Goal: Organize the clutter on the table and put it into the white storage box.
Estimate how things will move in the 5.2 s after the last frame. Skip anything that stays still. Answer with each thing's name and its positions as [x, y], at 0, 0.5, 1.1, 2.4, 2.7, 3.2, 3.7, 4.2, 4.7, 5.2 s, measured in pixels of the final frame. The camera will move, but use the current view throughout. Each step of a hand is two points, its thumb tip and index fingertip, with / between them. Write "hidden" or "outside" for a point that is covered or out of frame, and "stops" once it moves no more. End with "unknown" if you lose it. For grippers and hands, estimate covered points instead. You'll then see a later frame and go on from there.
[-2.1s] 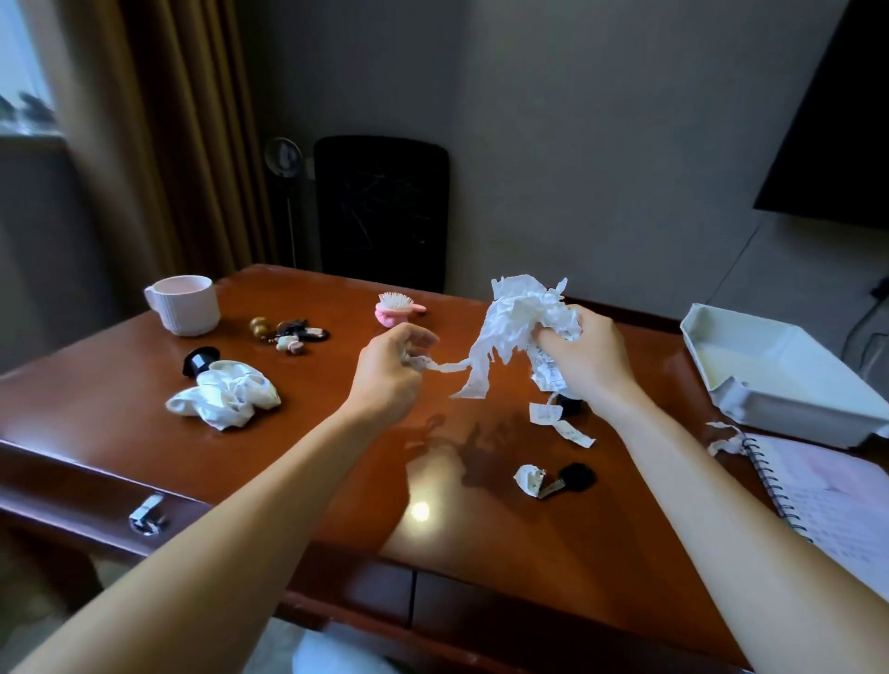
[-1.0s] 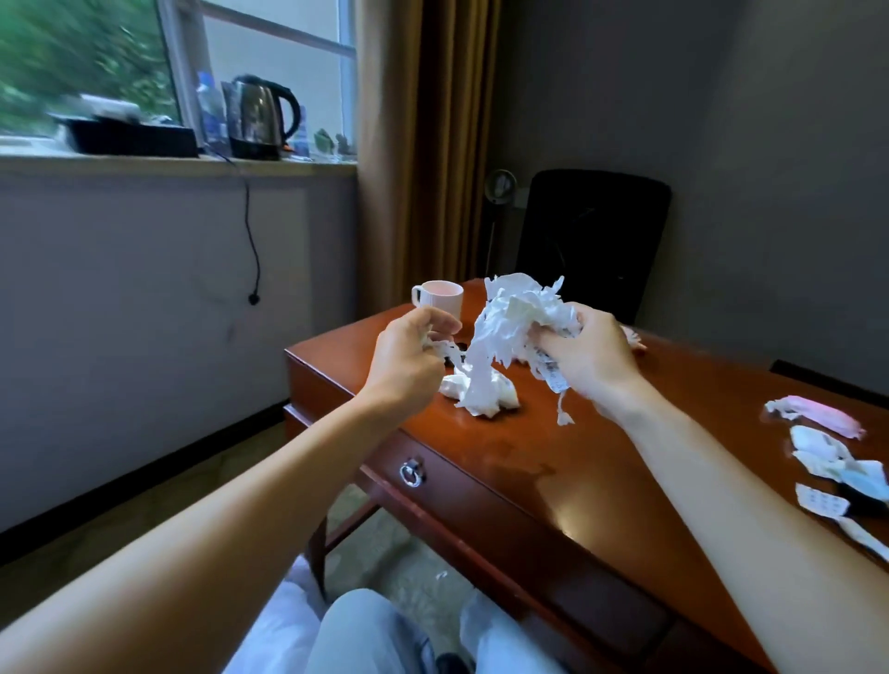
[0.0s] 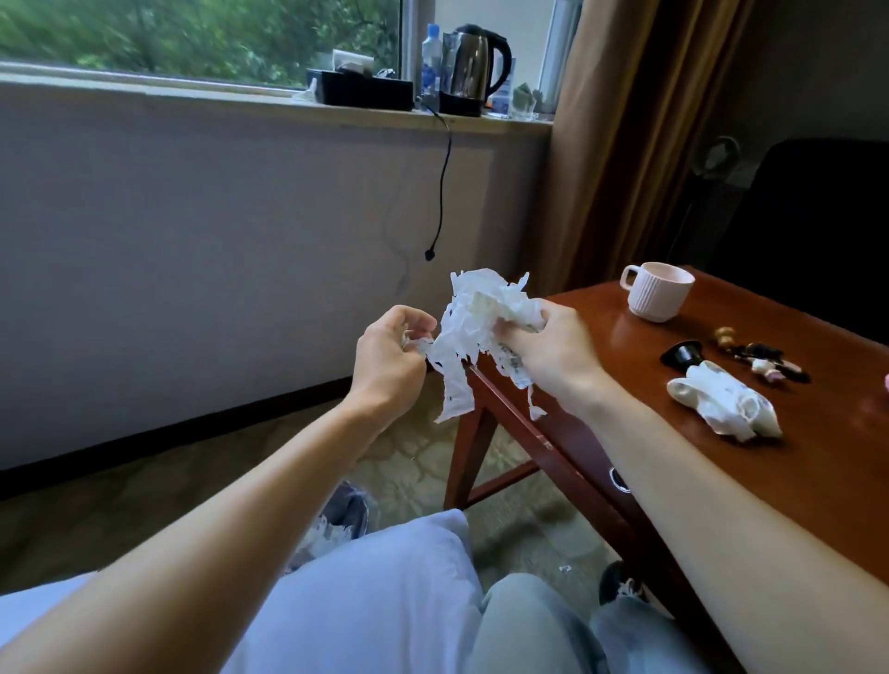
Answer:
large wad of torn white paper: [479, 320] [369, 370] [325, 425] [313, 482] [311, 483] [308, 491] [326, 516] [326, 516] hidden hidden
left hand: [415, 346]/[432, 329] [338, 401]/[342, 386] [292, 462]/[302, 440] [301, 476]/[301, 465] [288, 485]/[292, 478] [292, 486]/[291, 476] [299, 489]/[299, 478] [321, 476]/[325, 462] [376, 450]/[382, 431] [492, 429]/[499, 406]
right hand: [492, 323]/[501, 329] [383, 371]/[394, 386] [335, 429]/[340, 436] [322, 488]/[315, 482] [315, 487]/[323, 465] [311, 495]/[317, 476] [320, 497]/[320, 483] [345, 486]/[343, 470] [401, 454]/[395, 432] [514, 434]/[504, 399]

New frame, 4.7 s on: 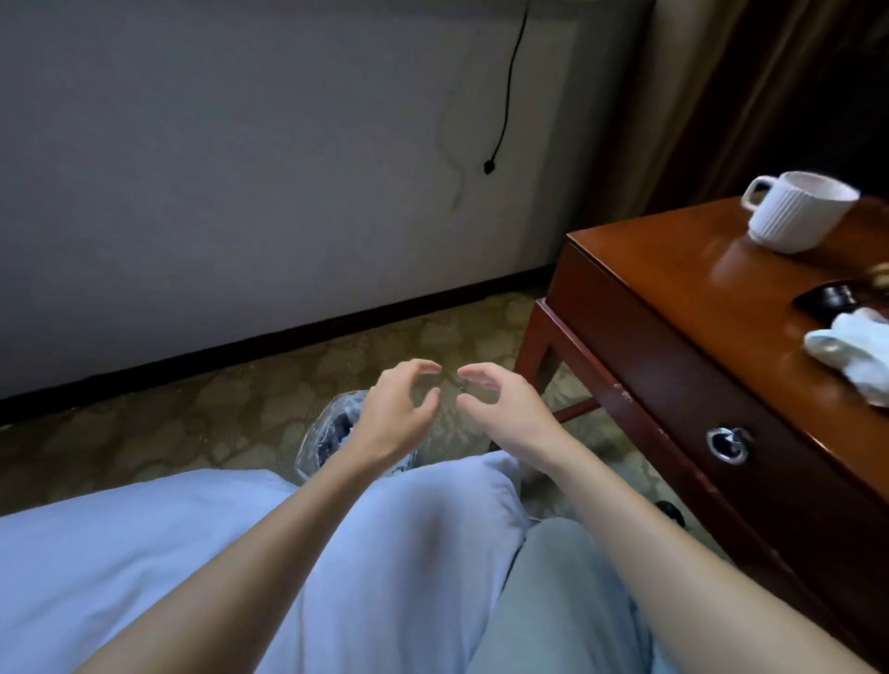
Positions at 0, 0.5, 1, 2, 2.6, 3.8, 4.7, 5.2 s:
left hand: [434, 389]/[440, 369] [580, 383]/[589, 355] [833, 412]/[855, 379] outside outside outside outside outside
right hand: [462, 397]/[456, 371] [614, 393]/[600, 349] outside/[882, 372] outside outside outside outside outside

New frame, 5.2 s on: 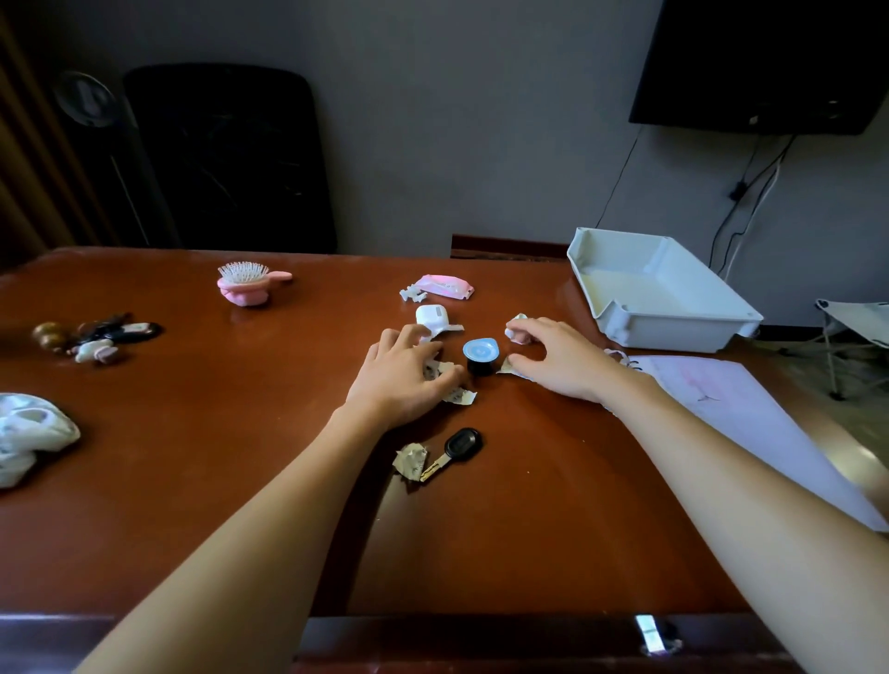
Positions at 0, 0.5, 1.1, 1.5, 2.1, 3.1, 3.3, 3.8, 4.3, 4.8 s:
printed paper strip: [456, 392] [439, 399] [439, 399] [439, 399] [439, 399] [439, 399] [441, 398] [422, 389] [400, 380] hidden
small white paper scrap: [517, 328] [540, 366] [537, 358] [537, 358] [537, 358] [537, 358] [524, 365] [527, 365] [510, 373] [473, 371]
left hand: [460, 362]/[442, 343] [436, 375]/[435, 353] [429, 379]/[421, 363] [427, 380]/[425, 362] [429, 378]/[425, 360] [430, 378]/[426, 356] [439, 369]/[424, 356] [419, 378]/[415, 374] [407, 367]/[392, 388] [388, 393]/[369, 444]
right hand: [510, 353]/[506, 327] [544, 391]/[528, 358] [553, 393]/[562, 357] [565, 372]/[578, 342] [566, 371]/[581, 351] [511, 372]/[528, 334] [516, 372]/[520, 345] [525, 366]/[537, 371] [507, 383]/[520, 378] [466, 378]/[473, 380]

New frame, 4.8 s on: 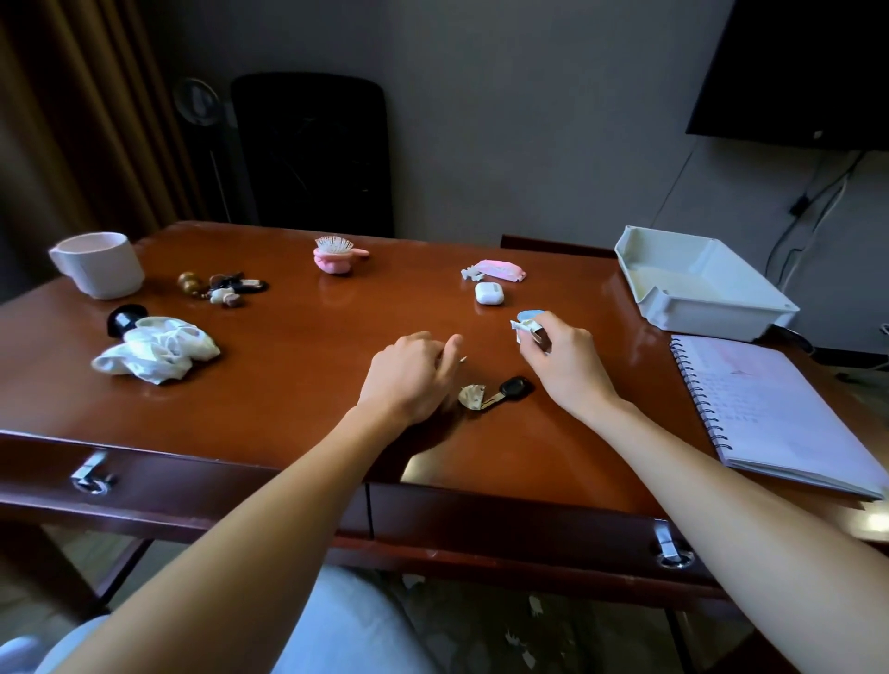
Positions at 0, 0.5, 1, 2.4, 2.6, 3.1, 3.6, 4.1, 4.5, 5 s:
crumpled paper scrap: [472, 396] [462, 383] [449, 359] hidden hidden hidden [331, 358] [182, 402] outside outside
small white paper scrap: [528, 327] [522, 330] [522, 312] [466, 253] [461, 260] [449, 259] [394, 250] [259, 274] [59, 330] outside
left hand: [460, 334]/[439, 377] [476, 381]/[458, 376] [460, 355]/[461, 340] [397, 276]/[387, 286] [398, 273]/[389, 290] [398, 268]/[388, 294] [347, 283]/[345, 318] [204, 299]/[205, 340] outside outside
right hand: [522, 333]/[527, 336] [515, 333]/[519, 334] [515, 317]/[518, 325] [469, 255]/[473, 274] [463, 262]/[471, 275] [451, 266]/[459, 273] [390, 257]/[397, 262] [255, 280]/[262, 282] [56, 337]/[71, 334] outside

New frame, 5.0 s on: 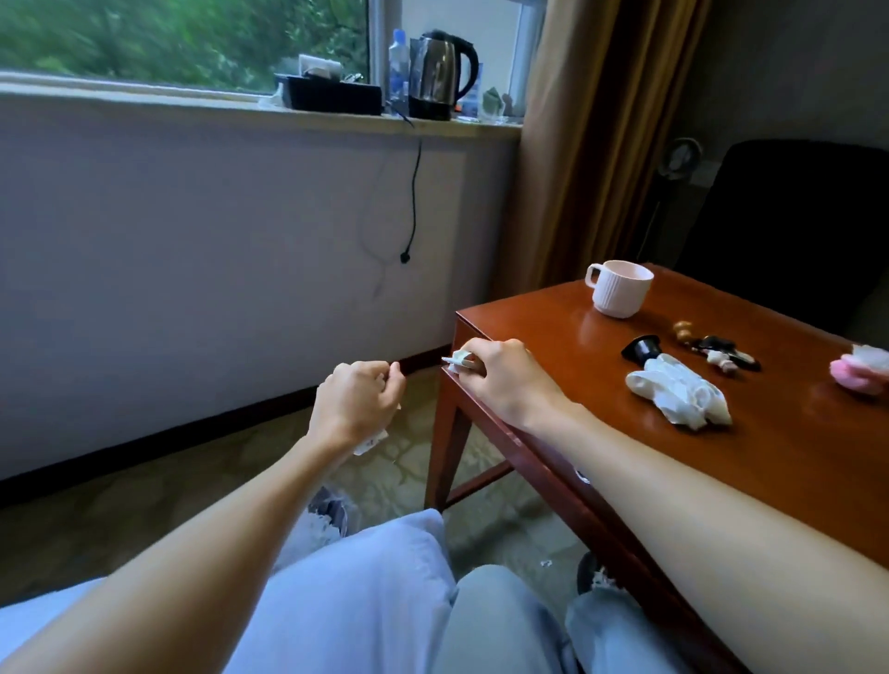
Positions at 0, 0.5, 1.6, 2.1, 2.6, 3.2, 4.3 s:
crumpled paper scrap: [369, 442] hidden [245, 487] [257, 485] hidden hidden hidden
small white paper scrap: [461, 361] [345, 415] [302, 459] [303, 465] hidden hidden hidden
left hand: [395, 363]/[382, 398] [296, 413]/[290, 448] [249, 474]/[253, 497] [273, 468]/[266, 484] [263, 464]/[269, 488] [263, 485]/[264, 472] [301, 474]/[308, 480]
right hand: [455, 369]/[458, 362] [343, 422]/[344, 422] [296, 463]/[300, 479] [288, 470]/[294, 476] [313, 457]/[293, 473] [314, 457]/[295, 471] [336, 468]/[323, 472]

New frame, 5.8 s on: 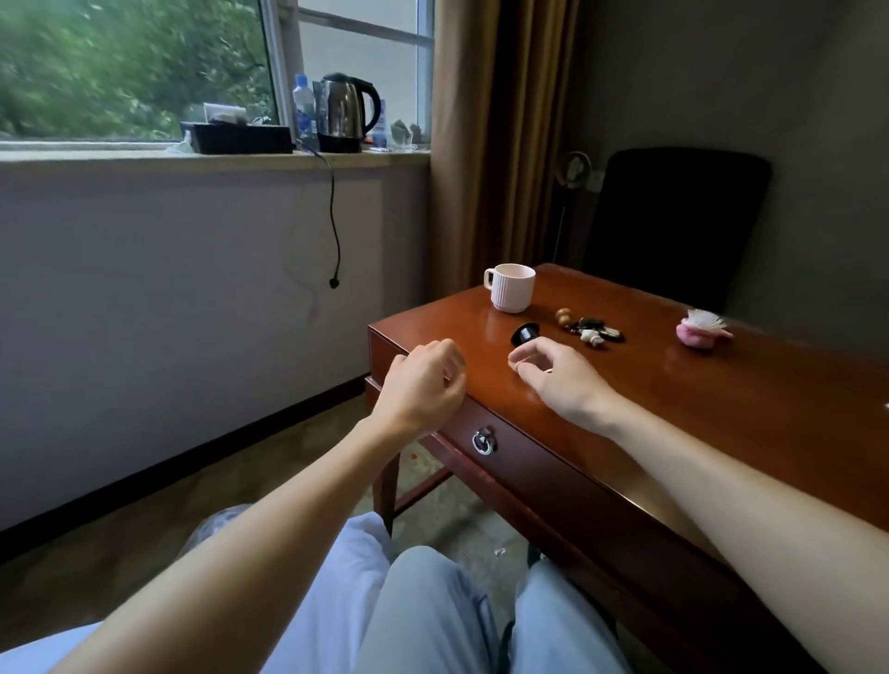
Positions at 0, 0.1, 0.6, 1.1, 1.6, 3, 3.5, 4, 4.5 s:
keychain with wooden gourd and charms: [589, 329] [589, 329] [589, 329] [589, 329] [584, 322] [613, 343] [634, 350] [698, 347] [830, 348]
black capsule cup with blue lid: [525, 335] [525, 335] [525, 335] [525, 335] [527, 337] [523, 335] [523, 331] [585, 321] [689, 333]
left hand: [459, 370]/[463, 371] [479, 365]/[482, 368] [531, 366]/[540, 355] [523, 343]/[549, 324] [523, 335]/[542, 325] [528, 338]/[531, 324] [528, 335]/[533, 321] [588, 329]/[596, 311] [697, 344]/[705, 326]
right hand: [518, 361]/[508, 359] [537, 363]/[531, 361] [578, 376]/[570, 365] [608, 350]/[592, 328] [592, 337]/[588, 327] [619, 340]/[620, 332] [640, 343]/[638, 338] [702, 326]/[697, 319] [827, 316]/[819, 306]

